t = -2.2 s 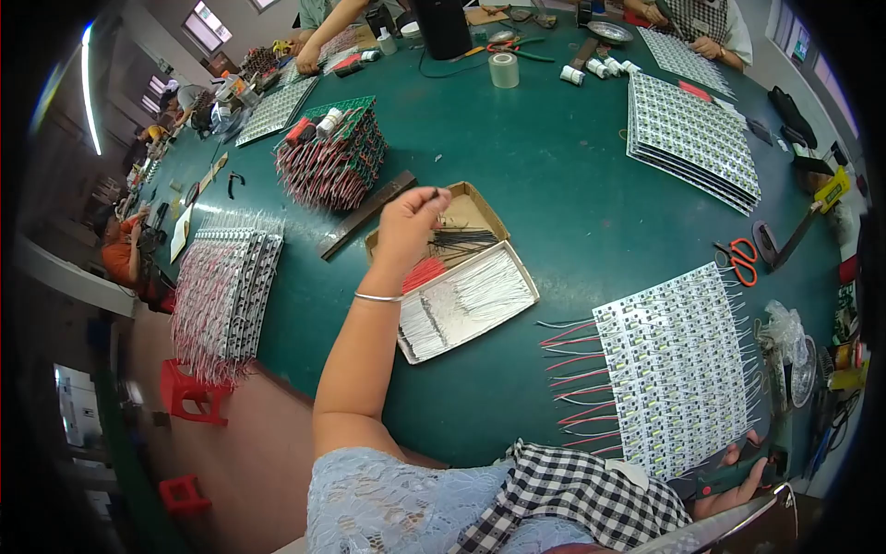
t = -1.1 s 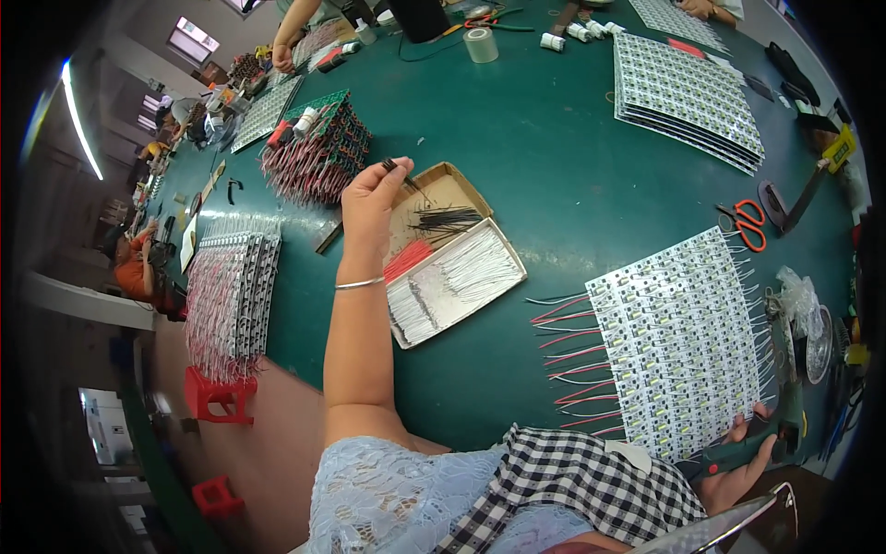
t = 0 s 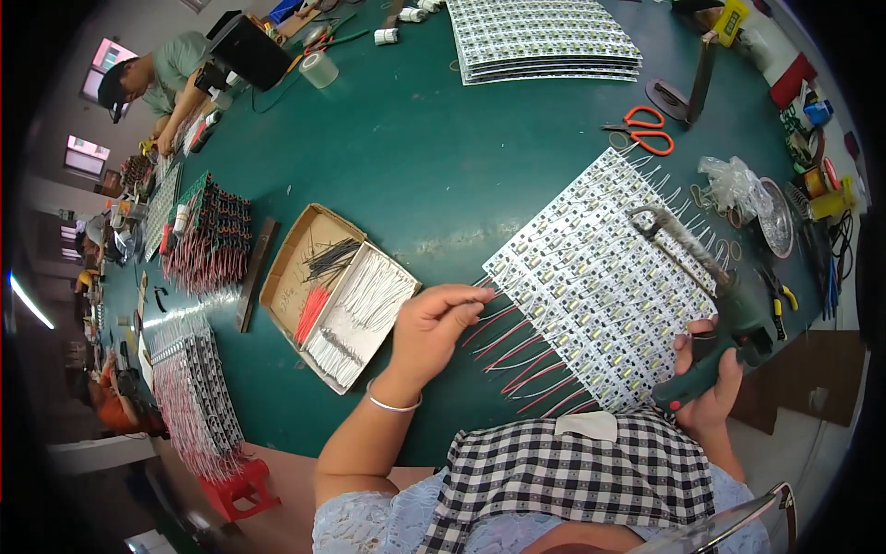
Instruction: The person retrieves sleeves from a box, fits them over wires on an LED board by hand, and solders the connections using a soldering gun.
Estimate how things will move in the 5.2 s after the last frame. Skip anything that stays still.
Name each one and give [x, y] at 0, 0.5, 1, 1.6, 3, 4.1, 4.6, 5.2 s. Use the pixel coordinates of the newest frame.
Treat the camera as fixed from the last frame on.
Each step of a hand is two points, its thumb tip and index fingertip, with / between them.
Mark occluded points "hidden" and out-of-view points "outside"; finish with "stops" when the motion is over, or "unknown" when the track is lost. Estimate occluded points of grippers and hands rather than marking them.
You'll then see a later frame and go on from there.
green soldering gun: [737, 312] [630, 314] [636, 301] [782, 258] [612, 309] [638, 330] [618, 324] [659, 330]
bunch of short black wires: [485, 294] [586, 352] [587, 341] [488, 265] hidden hidden hidden hidden
left hand: [472, 304]/[481, 292] [578, 364]/[588, 363] [583, 345]/[587, 354] [472, 270]/[483, 256] [494, 264]/[502, 259] [506, 290]/[515, 272] unknown
right hand: [737, 351]/[715, 311] [650, 368]/[615, 310] [650, 351]/[618, 301] [774, 315]/[755, 255] [611, 358]/[610, 329] [630, 374]/[627, 349] [619, 369]/[622, 339] [645, 373]/[642, 349]

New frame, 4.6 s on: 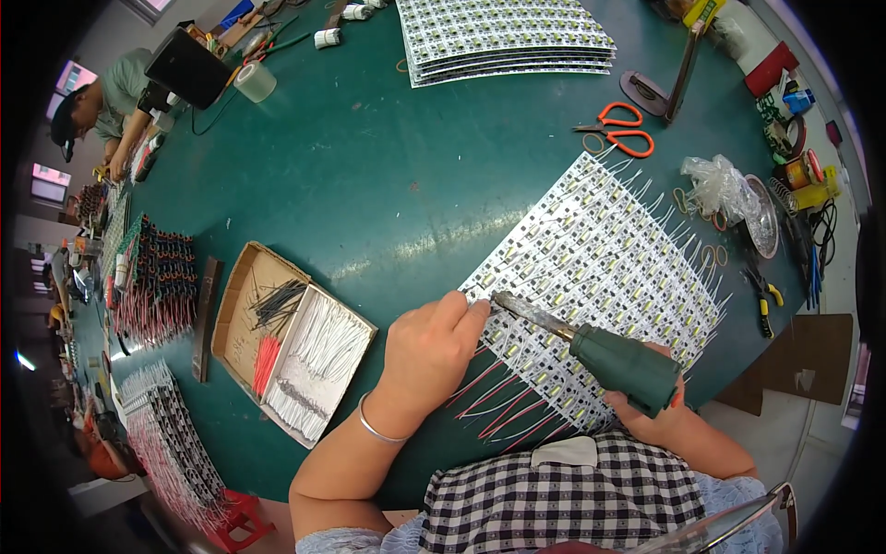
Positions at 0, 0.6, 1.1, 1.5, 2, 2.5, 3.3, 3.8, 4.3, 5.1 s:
green soldering gun: [598, 352] [645, 354] [615, 364] [604, 371] [641, 372] [601, 369] [666, 364] [632, 381] [617, 382] [671, 378]
right hand: [603, 399]/[604, 369] [631, 400]/[627, 377] [615, 411]/[616, 382] [611, 414]/[614, 381] [631, 410]/[633, 374] [608, 411]/[609, 384] [648, 406]/[648, 387] [631, 419]/[633, 391] [619, 423]/[623, 392] [656, 420]/[660, 382]

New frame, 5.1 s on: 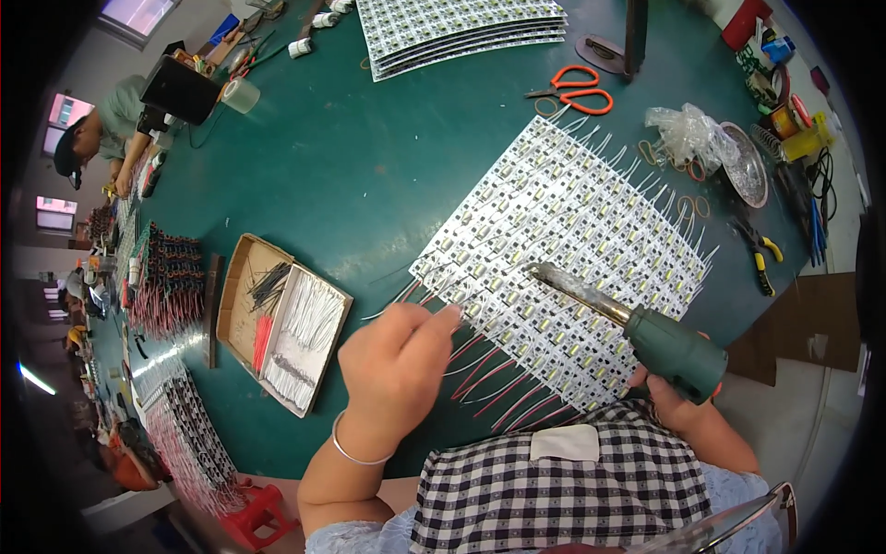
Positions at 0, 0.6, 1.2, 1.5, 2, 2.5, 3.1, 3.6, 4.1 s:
green soldering gun: [651, 337] [615, 355] [639, 354] [662, 362] [635, 370] [618, 371] [653, 370] [659, 372] [634, 380]
left hand: [443, 328]/[459, 315] [478, 328]/[489, 315] [481, 325]/[489, 314] [463, 327]/[478, 317] [492, 340]/[503, 327] [494, 337]/[504, 326] [475, 341]/[491, 329] [505, 353]/[521, 343] [503, 350]/[518, 339]
right hand: [639, 383]/[638, 341] [618, 394]/[612, 373] [628, 393]/[623, 363] [644, 399]/[640, 384] [630, 406]/[635, 370] [621, 407]/[619, 390] [643, 405]/[640, 392] [644, 411]/[646, 392] [636, 410]/[633, 382]

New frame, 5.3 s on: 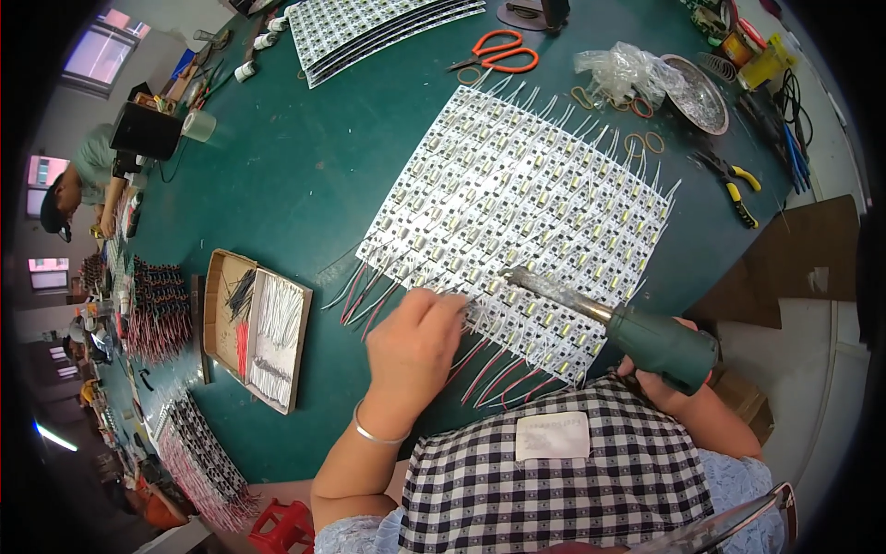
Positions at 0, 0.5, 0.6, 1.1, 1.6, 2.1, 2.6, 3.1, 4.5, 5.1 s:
green soldering gun: [634, 334] [634, 346] [628, 347] [615, 353] [634, 351] [644, 356] [632, 357] [642, 361] [643, 371] [669, 367]
left hand: [458, 318]/[462, 306] [479, 327]/[489, 313] [479, 330]/[489, 314] [479, 330]/[491, 315] [478, 330]/[489, 315] [492, 344]/[506, 331] [497, 340]/[508, 329] [498, 337]/[507, 328] [512, 349]/[521, 337] [479, 363]/[495, 353]
right hand: [629, 368]/[626, 336] [631, 378]/[623, 354] [627, 380]/[618, 357] [617, 386]/[613, 356] [628, 377]/[623, 352] [649, 380]/[641, 360] [630, 390]/[626, 366] [630, 385]/[624, 365] [643, 401]/[638, 380] [664, 388]/[656, 376]

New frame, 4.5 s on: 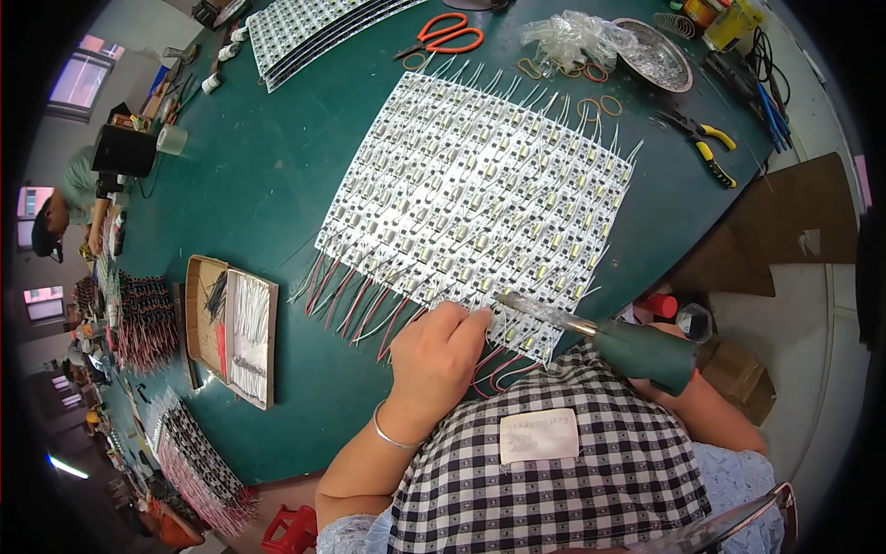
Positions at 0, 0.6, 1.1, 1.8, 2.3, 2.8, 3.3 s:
green soldering gun: [620, 345] [649, 339] [649, 346] [625, 354] [656, 351] [641, 361] [636, 360]
left hand: [476, 328]/[483, 315] [440, 344]/[453, 331] [496, 336]/[504, 319] [494, 335]/[506, 321] [491, 336]/[507, 324] [505, 343]/[523, 332] [508, 338]/[521, 326]
right hand: [624, 377]/[616, 355] [645, 362]/[635, 349] [647, 376]/[641, 356] [626, 389]/[630, 350] [654, 376]/[648, 358] [639, 390]/[638, 362] [637, 384]/[629, 369]

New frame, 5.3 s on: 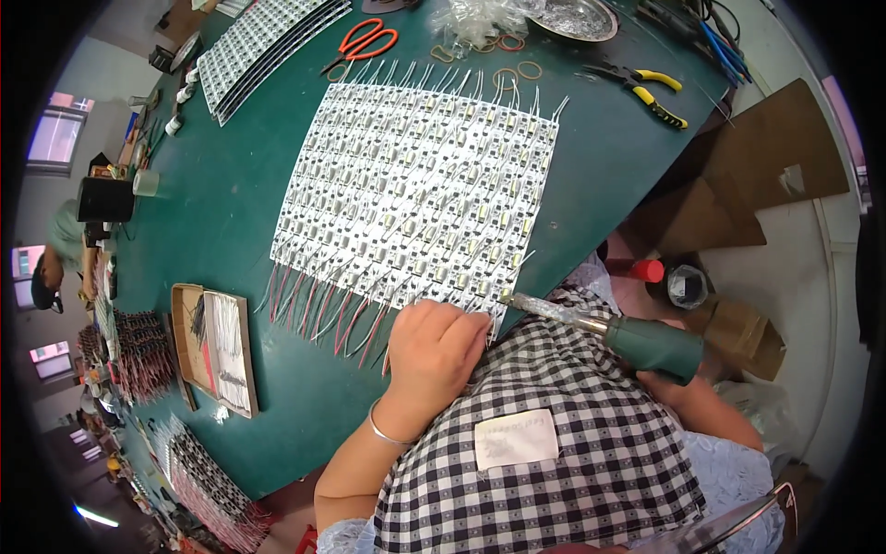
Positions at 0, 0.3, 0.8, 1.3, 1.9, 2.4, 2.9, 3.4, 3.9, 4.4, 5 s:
green soldering gun: [630, 341] [621, 341] [635, 335] [660, 245] [641, 232] [622, 232] [618, 226] [608, 208] [391, 208] [399, 167] [391, 199]
bunch of short white wires: hidden hidden hidden hidden hidden [235, 308] [229, 314] [269, 336] [379, 290] [380, 258] [396, 281]
left hand: [479, 329]/[483, 322] [477, 326]/[478, 322] [476, 322]/[477, 318] [394, 321]/[386, 316] [236, 314]/[238, 310] [239, 313]/[237, 310] [224, 320]/[224, 311] [274, 338]/[274, 323] [383, 288]/[411, 285] [376, 257]/[388, 253] [403, 273]/[420, 268]
right hand: [630, 376]/[627, 342] [619, 374]/[616, 350] [621, 360]/[613, 342] [661, 296]/[636, 250] [642, 284]/[617, 237] [626, 283]/[606, 239] [621, 278]/[602, 232] [613, 266]/[592, 215] [423, 264]/[397, 216] [427, 217]/[395, 175] [425, 244]/[397, 212]

